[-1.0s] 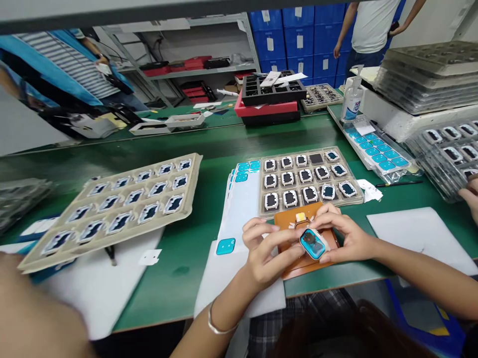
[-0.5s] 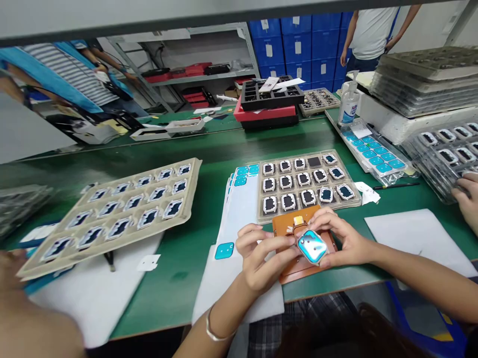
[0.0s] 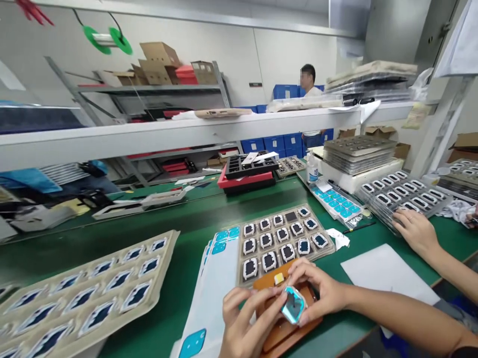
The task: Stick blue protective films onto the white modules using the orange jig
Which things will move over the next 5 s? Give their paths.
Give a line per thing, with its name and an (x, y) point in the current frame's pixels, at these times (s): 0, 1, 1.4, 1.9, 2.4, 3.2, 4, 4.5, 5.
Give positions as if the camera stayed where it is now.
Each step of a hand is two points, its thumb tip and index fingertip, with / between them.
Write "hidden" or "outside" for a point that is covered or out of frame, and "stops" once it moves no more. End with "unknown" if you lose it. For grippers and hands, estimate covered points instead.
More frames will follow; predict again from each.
white module with blue film: (293, 305) hidden hidden hidden hidden (292, 218) stops
white module frame: (297, 228) (297, 228) (297, 228) (295, 237) (275, 265) (289, 292) (293, 293) (295, 290) (284, 280)
blue protective film: (193, 344) (193, 344) (193, 344) (193, 343) (197, 346) (193, 348) (191, 353) (270, 302) (277, 291)
left hand: (271, 309)/(284, 298) (252, 284)/(259, 278) outside/(189, 345) (203, 352)/(196, 331) (208, 349)/(195, 340) (205, 354)/(193, 337) outside (261, 303)/(271, 299) (280, 314)/(284, 301)

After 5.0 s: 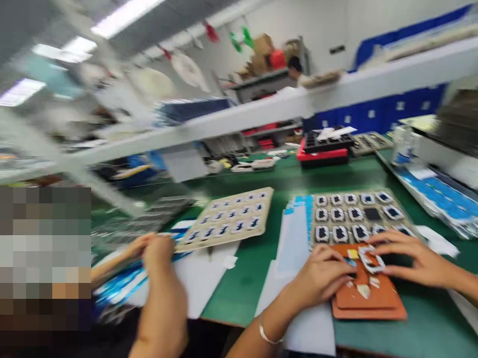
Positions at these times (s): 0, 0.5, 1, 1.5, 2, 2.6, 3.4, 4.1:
white module frame: (371, 260) (372, 257) (373, 260) (372, 260) (362, 274) (360, 272) (367, 273) (377, 285)
blue protective film: (351, 264) (359, 271) (364, 279) (363, 277) (362, 275) (360, 273) (367, 272) (377, 285)
left hand: (352, 284)/(357, 276) (354, 296)/(372, 289) (357, 296)/(369, 284) (357, 296)/(362, 283) (363, 290)/(352, 256) (359, 288)/(354, 259) (370, 301)/(363, 250) (353, 288)/(375, 290)
right hand: (381, 273)/(368, 258) (381, 270)/(373, 257) (382, 273)/(374, 260) (379, 272)/(372, 258) (372, 287)/(365, 273) (368, 285)/(363, 272) (373, 296)/(367, 252) (377, 296)/(374, 269)

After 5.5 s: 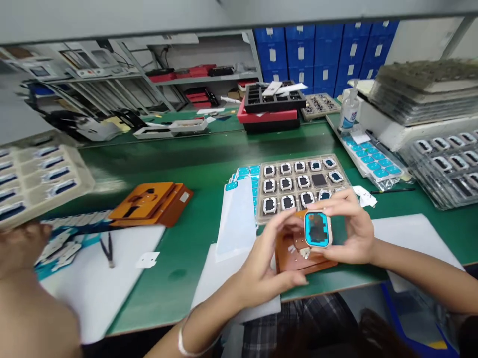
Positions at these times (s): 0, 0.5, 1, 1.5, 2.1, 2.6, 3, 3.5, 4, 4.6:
white module frame: (317, 229) (327, 188) (316, 190) (340, 197) (338, 201) (341, 205) (343, 206) (346, 206) (345, 208) (345, 215)
blue protective film: (317, 229) (330, 186) (317, 189) (341, 197) (339, 202) (341, 206) (345, 207) (347, 208) (346, 210) (346, 218)
left hand: (306, 278)/(302, 211) (333, 219)/(320, 167) (314, 223)/(304, 157) unknown
right hand: (310, 244)/(322, 216) (334, 192)/(353, 181) (350, 162)/(333, 153) (363, 193)/(351, 160) (350, 190)/(349, 183) (349, 181)/(353, 188) (348, 199)/(359, 190) (349, 191)/(362, 190) (350, 190)/(361, 190) (335, 210)/(364, 198)

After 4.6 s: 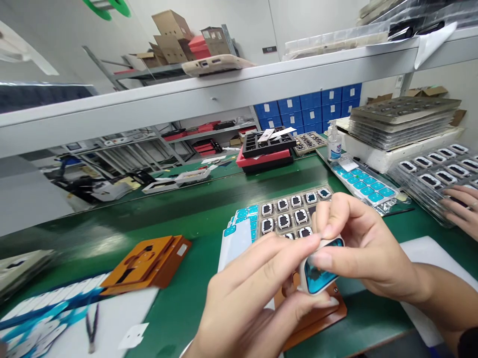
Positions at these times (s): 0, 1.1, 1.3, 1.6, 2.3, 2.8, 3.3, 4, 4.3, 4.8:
white module frame: (322, 266) (318, 268) (320, 270) (321, 269) (321, 267) (318, 265) (317, 270) (302, 224) (313, 211) (313, 212)
blue protective film: (323, 268) (320, 271) (322, 273) (323, 272) (322, 270) (317, 263) (317, 269) (301, 225) (311, 211) hidden
translucent film backing sheet: (235, 244) (235, 244) (235, 244) (235, 244) (235, 244) (235, 244) (235, 244) (235, 244) (235, 244) (238, 266)
left hand: (323, 292)/(317, 238) (331, 301)/(325, 238) (329, 298)/(326, 243) (332, 292)/(331, 236) (328, 293)/(328, 239) (324, 301)/(319, 237) (326, 307)/(313, 237) (302, 236)/(304, 211) (258, 214)/(259, 201) (241, 230)/(230, 228)
right hand: (304, 266)/(336, 245) (305, 257)/(329, 245) (301, 266)/(332, 246) (303, 269)/(331, 248) (299, 266)/(331, 246) (314, 243)/(325, 240) (313, 242)/(324, 246) (294, 228)/(305, 215) (316, 202)/(308, 210) (320, 200)/(314, 204)

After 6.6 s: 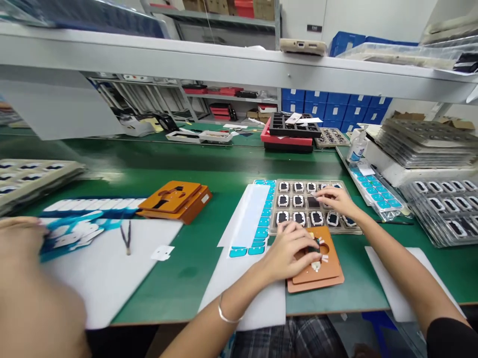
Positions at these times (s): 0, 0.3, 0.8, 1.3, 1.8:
white module frame: (317, 200) (326, 226) (320, 235) (322, 236) (313, 246)
left hand: (321, 255)/(318, 250) (315, 265)/(316, 252) (314, 271)/(317, 255) (313, 272)/(317, 257) (313, 261)/(308, 232)
right hand: (316, 198)/(312, 198) (333, 229)/(328, 228) (328, 244)/(327, 244) (330, 244)/(327, 239) (320, 258)/(321, 250)

